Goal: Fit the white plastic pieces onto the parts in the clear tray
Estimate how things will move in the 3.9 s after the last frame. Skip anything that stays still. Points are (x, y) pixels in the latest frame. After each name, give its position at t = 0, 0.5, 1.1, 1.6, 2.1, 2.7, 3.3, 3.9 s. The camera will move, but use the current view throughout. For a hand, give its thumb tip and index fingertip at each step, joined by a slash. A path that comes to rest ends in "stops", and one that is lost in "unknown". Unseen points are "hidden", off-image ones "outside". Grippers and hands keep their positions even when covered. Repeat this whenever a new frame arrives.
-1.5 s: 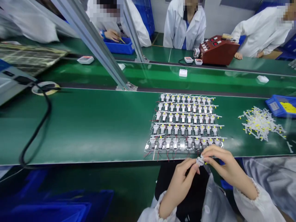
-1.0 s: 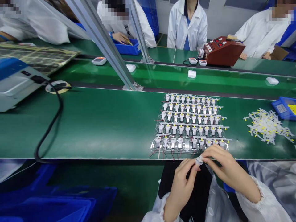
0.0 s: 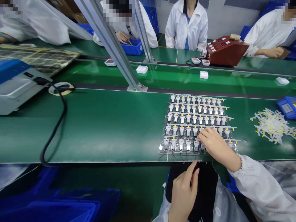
small white-capped motor with wires: (188, 145) (188, 145) (188, 145) (188, 145) (188, 146) (203, 171) (207, 167) (213, 167)
white plastic lever with yellow tip: hidden hidden hidden hidden hidden hidden (268, 138) (237, 147)
left hand: (196, 172)/(197, 162) (200, 169)/(198, 154) (201, 167)/(197, 150) (198, 176)/(201, 172) (191, 175)/(195, 179) (207, 174)/(210, 176) (211, 167)/(215, 172) (217, 169)/(220, 169)
right hand: (201, 139)/(199, 141) (200, 139)/(199, 141) (195, 145)/(198, 141) (194, 153)/(193, 154) (192, 159)/(192, 162) (218, 217)/(209, 208) (269, 141)/(267, 139) (243, 151)/(237, 148)

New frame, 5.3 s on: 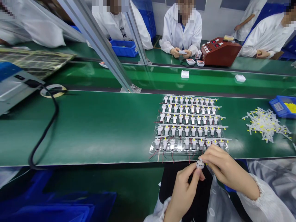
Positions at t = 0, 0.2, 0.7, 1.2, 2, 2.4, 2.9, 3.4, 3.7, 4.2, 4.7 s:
small white-capped motor with wires: (200, 166) (199, 165) (194, 163) (187, 165) (182, 149) (181, 146) stops
small white-capped motor with wires: (173, 144) (173, 144) (173, 144) (173, 144) (173, 144) (173, 144) (173, 144) (173, 144) (173, 144) (172, 144) (167, 158)
white plastic lever with yellow tip: (202, 161) (202, 161) (200, 158) (190, 161) (183, 144) (181, 142) stops
left hand: (200, 168)/(205, 176) (200, 168)/(205, 177) (194, 164)/(200, 170) (188, 167)/(193, 169) (180, 162)/(186, 161) (177, 160)/(184, 157) (179, 158)/(187, 164) (178, 157)/(186, 164) (178, 159)/(187, 165) (176, 170)/(181, 175) (168, 169)/(180, 169)
right hand: (205, 162)/(200, 166) (204, 163)/(199, 167) (204, 163)/(199, 158) (190, 160)/(188, 162) (185, 143)/(181, 144) (184, 140)/(181, 142) (183, 140)/(180, 140) (183, 148)/(182, 148) (182, 148)/(182, 149) (171, 164)/(173, 164) (174, 170)/(169, 171)

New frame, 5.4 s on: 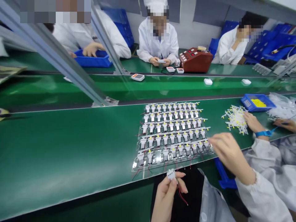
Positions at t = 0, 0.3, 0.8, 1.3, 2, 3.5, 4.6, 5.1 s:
small white-capped motor with wires: (172, 176) (178, 175) (181, 174) (183, 172) (185, 170) (184, 166) (163, 161) (158, 156)
white plastic lever with yellow tip: hidden (230, 126) (221, 130) (221, 128) (186, 163) (186, 160) (162, 155) (159, 150)
left hand: (174, 176)/(183, 175) (183, 176)/(187, 173) (187, 175)/(186, 177) (183, 173)/(188, 174) (184, 173)/(190, 174) (187, 171)/(190, 167) (159, 181)/(161, 172) (160, 183)/(163, 173)
right hand: (215, 145)/(208, 141) (229, 128)/(231, 129) (223, 132)/(224, 134) (221, 128)/(221, 128) (190, 168)/(184, 163) (191, 164)/(184, 161) (167, 161)/(160, 161) (161, 154)/(157, 152)

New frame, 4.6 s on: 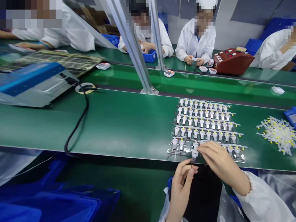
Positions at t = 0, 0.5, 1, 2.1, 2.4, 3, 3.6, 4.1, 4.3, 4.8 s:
small white-capped motor with wires: (195, 153) (189, 147) stops
small white-capped motor with wires: (181, 146) (181, 146) (181, 146) (181, 146) (178, 160) (182, 164) (199, 161) (207, 163) stops
white plastic lever with yellow tip: (197, 147) (190, 142) stops
white plastic lever with yellow tip: hidden hidden hidden hidden hidden (264, 135) (258, 131) (212, 158) (211, 158) (209, 157)
left hand: (191, 169)/(191, 161) (190, 171)/(192, 163) (191, 170)/(192, 161) (177, 164)/(182, 168) (177, 167)/(181, 163) (190, 170)/(190, 163) (204, 165)/(206, 162) (207, 168)/(211, 168) (206, 168)/(210, 169) (205, 167)/(209, 166)
right hand: (202, 154)/(195, 151) (194, 146)/(189, 143) (193, 153)/(188, 149) (180, 163)/(179, 163) (181, 182)/(177, 180) (264, 136)/(262, 135) (257, 134)/(258, 132) (216, 160)/(214, 162) (215, 159)/(212, 161) (213, 157)/(210, 161)

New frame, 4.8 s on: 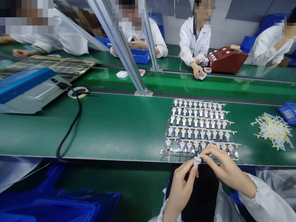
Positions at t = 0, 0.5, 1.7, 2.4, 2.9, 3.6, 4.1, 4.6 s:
small white-capped motor with wires: (197, 162) (196, 161) (182, 160) (171, 146) (174, 144) stops
white plastic lever with yellow tip: (200, 156) (198, 155) (183, 154) (171, 140) (175, 138) stops
left hand: (197, 167)/(202, 165) (195, 166)/(199, 172) (181, 165)/(187, 163) (168, 145)/(169, 137) (166, 146)/(166, 140) (166, 146)/(168, 134) (166, 145)/(171, 139) (168, 146)/(173, 140)
right hand: (204, 156)/(201, 160) (202, 157)/(196, 157) (189, 164)/(178, 155) (175, 143)/(171, 143) (178, 141)/(177, 143) (178, 151)/(174, 149) (175, 152)/(171, 147) (177, 153)/(174, 151)

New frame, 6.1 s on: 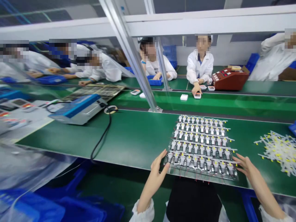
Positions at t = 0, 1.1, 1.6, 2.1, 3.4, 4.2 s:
clear plastic tray of motors: (202, 147) (171, 143) (171, 144) (172, 145) (177, 153) (184, 136)
right hand: (245, 156)/(235, 154) (210, 147)/(201, 148) unknown

